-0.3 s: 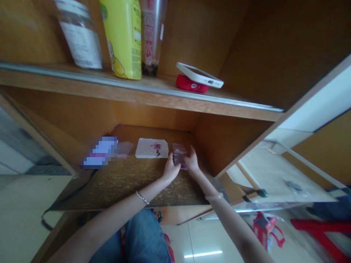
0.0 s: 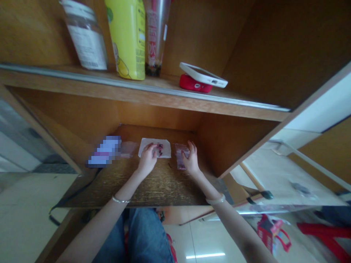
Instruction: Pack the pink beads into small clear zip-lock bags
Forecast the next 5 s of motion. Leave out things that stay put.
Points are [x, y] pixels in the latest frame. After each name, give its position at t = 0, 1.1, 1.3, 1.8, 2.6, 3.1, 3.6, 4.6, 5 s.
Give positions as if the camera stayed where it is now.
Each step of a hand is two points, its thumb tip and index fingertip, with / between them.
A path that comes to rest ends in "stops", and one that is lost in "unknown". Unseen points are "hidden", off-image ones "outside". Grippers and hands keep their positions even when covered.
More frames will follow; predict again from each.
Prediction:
small clear zip-lock bag: [127, 149] [152, 152] [157, 138] [153, 148] [153, 151] [153, 151] [153, 148] [150, 140] [150, 139]
left hand: [155, 152]/[158, 146] [149, 148]/[154, 141] [159, 150]/[156, 134] [153, 152]/[153, 144] [152, 152]/[154, 147] [150, 149]/[153, 146] [149, 148]/[150, 148] [150, 149]/[152, 149] [149, 148]/[152, 146]
right hand: [183, 152]/[187, 141] [146, 154]/[145, 148] [154, 149]/[151, 146] [155, 148]/[151, 147] [155, 148]/[154, 150] [154, 149]/[152, 147] [155, 149]/[154, 150] [154, 149]/[151, 144] [154, 149]/[152, 142]

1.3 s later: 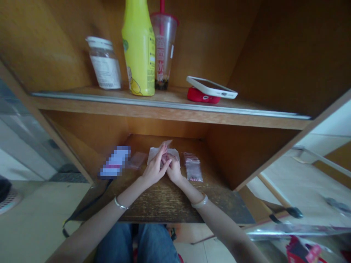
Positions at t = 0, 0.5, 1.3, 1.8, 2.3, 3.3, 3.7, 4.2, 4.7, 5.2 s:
small clear zip-lock bag: [166, 148] [162, 159] [162, 162] [162, 161] [162, 159] [159, 150] [159, 149] [161, 155] [159, 156] [156, 156]
left hand: [168, 161]/[165, 145] [162, 163]/[162, 155] [162, 162]/[163, 157] [159, 160]/[162, 157] [158, 159]/[159, 159] [160, 159]/[161, 160] [159, 159]/[161, 157] [159, 162]/[163, 150] [160, 160]/[156, 149] [161, 158]/[156, 149]

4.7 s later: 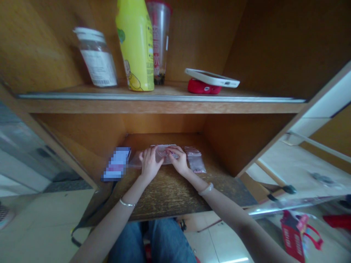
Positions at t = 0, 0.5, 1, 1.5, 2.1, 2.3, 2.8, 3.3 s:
right hand: [170, 152]/[166, 150] [164, 153]/[162, 152] [167, 143]/[167, 142] [164, 152]/[163, 149] [168, 146]/[166, 146] [169, 145]/[168, 143] [167, 145]/[165, 143] [164, 152]/[164, 148]

